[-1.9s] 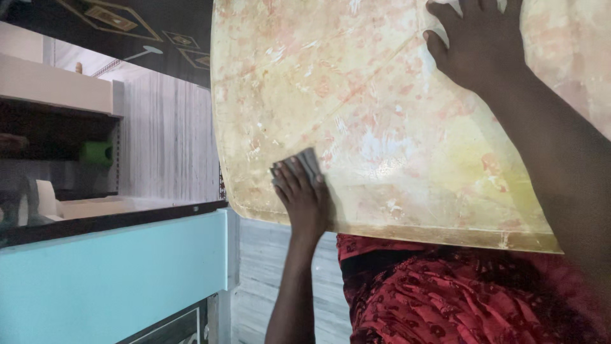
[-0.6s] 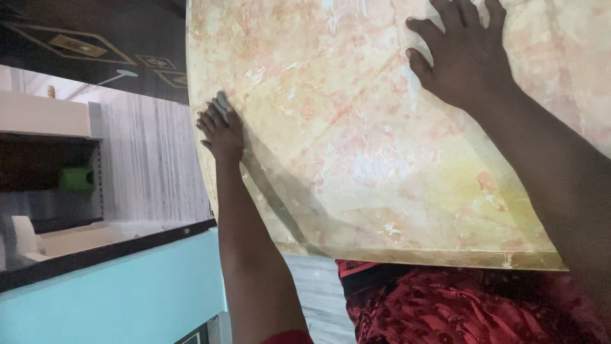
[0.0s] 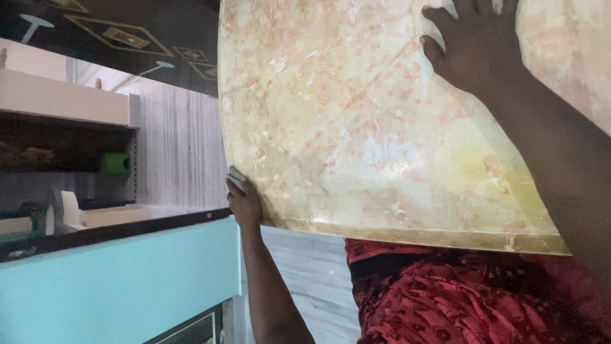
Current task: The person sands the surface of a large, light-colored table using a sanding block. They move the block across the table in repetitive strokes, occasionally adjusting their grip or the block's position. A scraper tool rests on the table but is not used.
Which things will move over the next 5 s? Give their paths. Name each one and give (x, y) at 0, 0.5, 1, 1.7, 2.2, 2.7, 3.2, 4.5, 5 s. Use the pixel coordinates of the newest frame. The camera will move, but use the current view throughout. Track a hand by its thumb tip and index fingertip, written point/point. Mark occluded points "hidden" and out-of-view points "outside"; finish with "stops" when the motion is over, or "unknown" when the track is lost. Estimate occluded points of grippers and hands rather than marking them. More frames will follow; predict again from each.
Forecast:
folded gray sandpaper: (237, 181) (293, 192) (409, 109) (395, 54) (494, 26) (418, 194) (561, 176) (398, 29) outside
left hand: (246, 181)/(226, 180) (315, 193)/(284, 183) (441, 120)/(412, 86) (327, 71)/(309, 58) (334, 74)/(310, 60) (338, 73)/(316, 61) (339, 73)/(316, 60) (332, 76)/(309, 62) (332, 73)/(306, 61)
right hand: (433, 43)/(440, 22) (437, 38)/(444, 12) (441, 35)/(446, 15) (373, 102)/(367, 66) (434, 55)/(473, 2) (395, 231)/(396, 188) (500, 191)/(550, 142) (393, 47)/(383, 22) outside

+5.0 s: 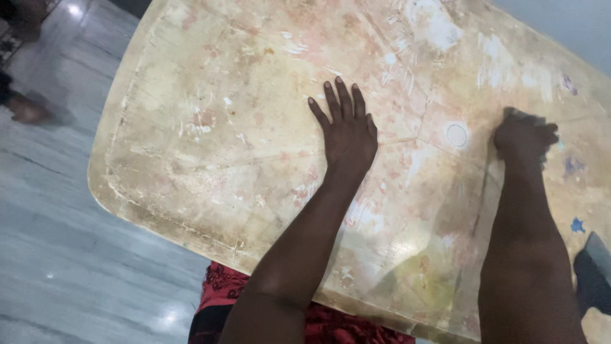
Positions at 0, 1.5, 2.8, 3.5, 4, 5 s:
folded gray sandpaper: (525, 136) (526, 179) (448, 151) (495, 151) (440, 130) (404, 121)
left hand: (370, 117)/(354, 85) (371, 118)/(355, 87) (372, 116)/(356, 87) (375, 115)/(359, 86) (375, 115)/(358, 84) (420, 161)/(425, 128)
right hand: (506, 119)/(509, 113) (499, 165)/(515, 163) (413, 152)/(434, 132) (467, 143)/(490, 134) (425, 148)/(431, 130) (437, 142)/(444, 122)

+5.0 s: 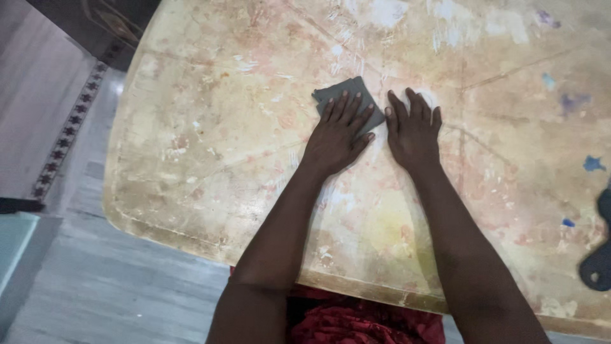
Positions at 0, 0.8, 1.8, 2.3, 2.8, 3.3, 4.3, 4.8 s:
folded gray sandpaper: (347, 105) (287, 219) (271, 2) (176, 2) (191, 103) (300, 218) (275, 71) (284, 203)
left hand: (372, 136)/(371, 106) (323, 255)/(304, 211) (305, 10)/outside (208, 7)/outside (229, 111)/(198, 88) (340, 261)/(318, 209) (315, 92)/(293, 60) (327, 235)/(301, 188)
right hand: (388, 115)/(392, 95) (381, 120)/(392, 97) (384, 115)/(396, 92) (387, 111)/(401, 93) (395, 117)/(406, 95) (390, 120)/(403, 99) stops

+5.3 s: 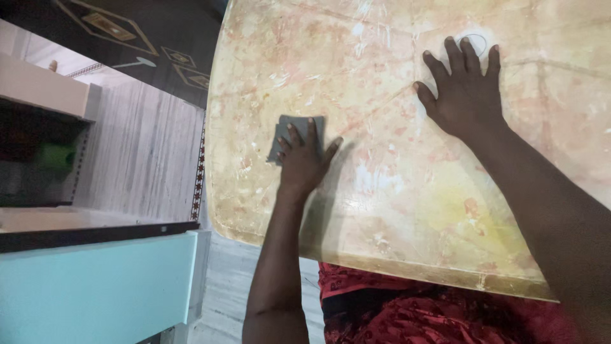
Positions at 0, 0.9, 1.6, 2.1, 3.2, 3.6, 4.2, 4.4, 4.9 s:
folded gray sandpaper: (297, 140) (316, 137) (473, 229) (539, 242) (386, 253) (574, 267) (382, 242) (497, 163) (442, 112)
left hand: (341, 143)/(310, 119) (388, 144)/(345, 109) (376, 133)/(368, 119) (371, 127)/(361, 110) (367, 126)/(355, 108) (367, 127)/(355, 108) (368, 129)/(356, 109) (368, 130)/(356, 110) (364, 131)/(353, 111)
right hand: (420, 86)/(429, 53) (426, 70)/(426, 52) (487, 248)/(494, 205) (493, 232)/(523, 188) (380, 263)/(382, 223) (548, 287)/(557, 235) (397, 260)/(384, 222) (495, 168)/(489, 136) (381, 154)/(379, 122)

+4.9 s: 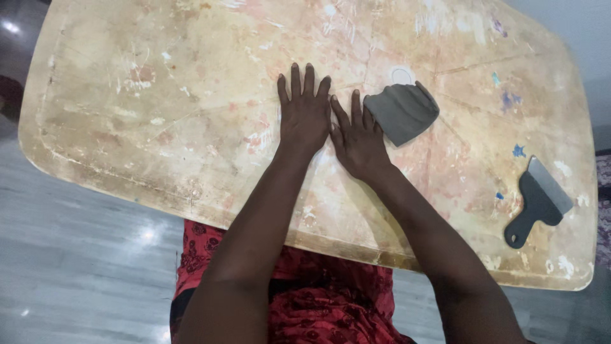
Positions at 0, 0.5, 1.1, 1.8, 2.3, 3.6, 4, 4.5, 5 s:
folded gray sandpaper: (402, 113) (409, 114) (441, 98) (396, 89) (422, 173) (416, 191) (370, 94) (339, 39) (401, 5)
left hand: (328, 102)/(325, 78) (327, 104)/(327, 76) (328, 101)/(330, 76) (329, 102)/(330, 78) (282, 276)/(301, 200) (283, 201)/(295, 166) (325, 62)/(330, 47) (313, 57)/(318, 19) (316, 57)/(321, 24)
right hand: (336, 129)/(344, 101) (417, 102)/(427, 99) (423, 104)/(437, 94) (375, 109)/(382, 84) (405, 192)/(408, 168) (399, 229)/(400, 188) (362, 116)/(359, 93) (334, 60)/(331, 36) (378, 12)/outside

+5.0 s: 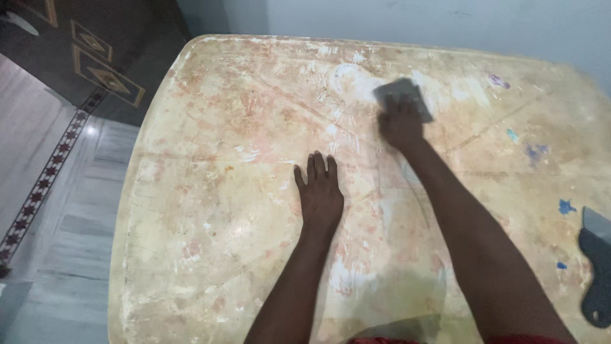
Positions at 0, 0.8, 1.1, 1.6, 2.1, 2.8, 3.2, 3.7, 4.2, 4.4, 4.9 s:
folded gray sandpaper: (402, 101) (543, 135) (521, 186) (432, 228) (379, 185) (384, 193) (378, 217) (317, 272) (329, 290) (329, 259) (302, 195)
left hand: (328, 186)/(326, 157) (327, 182)/(326, 155) (327, 182)/(325, 158) (328, 184)/(327, 159) (323, 186)/(322, 161) (394, 223)/(392, 189) (395, 260)/(386, 224) (355, 282)/(331, 282) (322, 278)/(325, 260) (311, 249)/(320, 232) (286, 207)/(285, 189)
right hand: (380, 114)/(390, 97) (512, 124)/(526, 114) (483, 187)/(501, 173) (433, 261)/(426, 236) (365, 212)/(372, 184) (414, 177)/(412, 161) (425, 174)/(421, 163) (426, 178)/(428, 170) (417, 184)/(424, 172) (413, 185)/(420, 174) (425, 184)/(432, 177)

